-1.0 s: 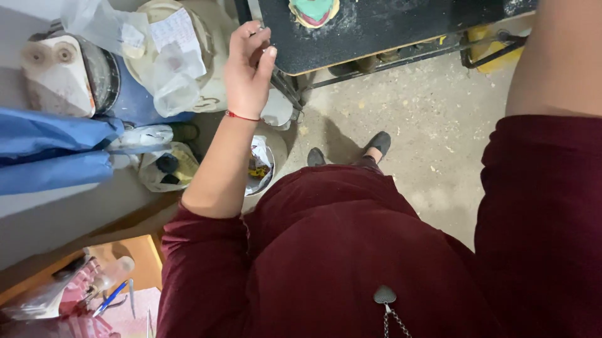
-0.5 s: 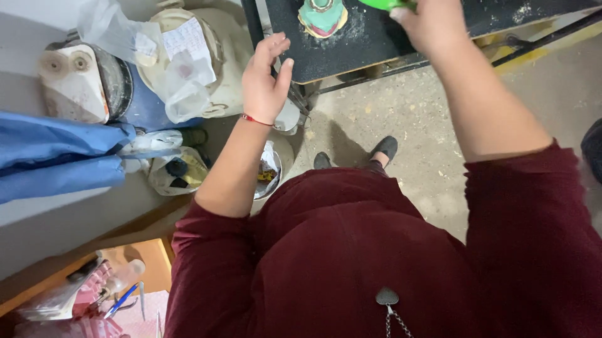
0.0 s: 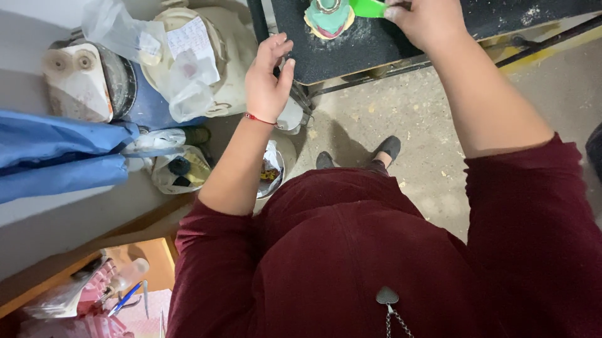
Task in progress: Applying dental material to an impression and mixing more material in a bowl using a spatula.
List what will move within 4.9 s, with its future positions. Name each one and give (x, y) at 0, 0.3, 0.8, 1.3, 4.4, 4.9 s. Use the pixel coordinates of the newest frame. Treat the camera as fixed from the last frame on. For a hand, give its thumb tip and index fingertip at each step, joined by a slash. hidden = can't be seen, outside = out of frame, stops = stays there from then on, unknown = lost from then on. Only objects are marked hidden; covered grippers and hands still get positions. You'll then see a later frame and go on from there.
green plastic spatula: (378, 9) (386, 19) (387, 40) (593, 3) hidden outside
left hand: (289, 61)/(283, 38) (290, 60)/(284, 38) (297, 54)/(289, 29) (286, 58)/(279, 36) (302, 21)/outside (461, 4)/outside
right hand: (390, 12)/(390, 5) (390, 20)/(391, 16) (402, 35)/(401, 35) (598, 7)/outside unknown

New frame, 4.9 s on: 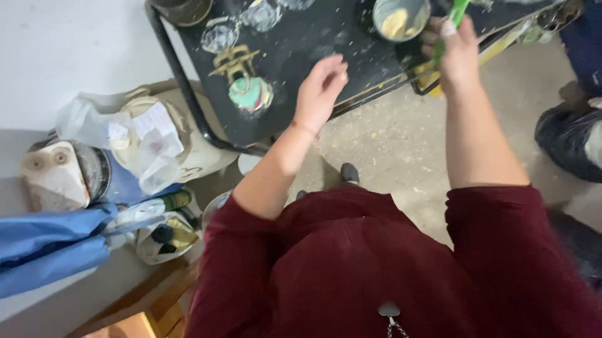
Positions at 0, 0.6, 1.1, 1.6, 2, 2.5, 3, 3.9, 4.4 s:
green plastic spatula: (455, 17) outside (290, 74) (246, 51) (230, 80) (224, 90) (232, 102) (242, 146) (245, 105)
gray mixing bowl: (401, 16) (345, 49) (306, 104) (260, 97) (217, 104) (217, 105) (210, 103) (187, 143) (205, 124)
left hand: (341, 73)/(340, 57) (316, 59)/(320, 34) (273, 85)/(285, 62) (236, 83)/(239, 56) (173, 112)/(193, 58) (188, 96)/(184, 73) (193, 100)/(180, 72) (147, 169)/(168, 112) (157, 123)/(186, 99)
right hand: (447, 18)/(444, 21) (415, 19)/(394, 17) (307, 35)/(296, 48) (287, 34)/(248, 33) (282, 87)/(252, 78) (268, 105)/(241, 95) (270, 100)/(240, 86) (256, 161)/(249, 161) (269, 90)/(247, 104)

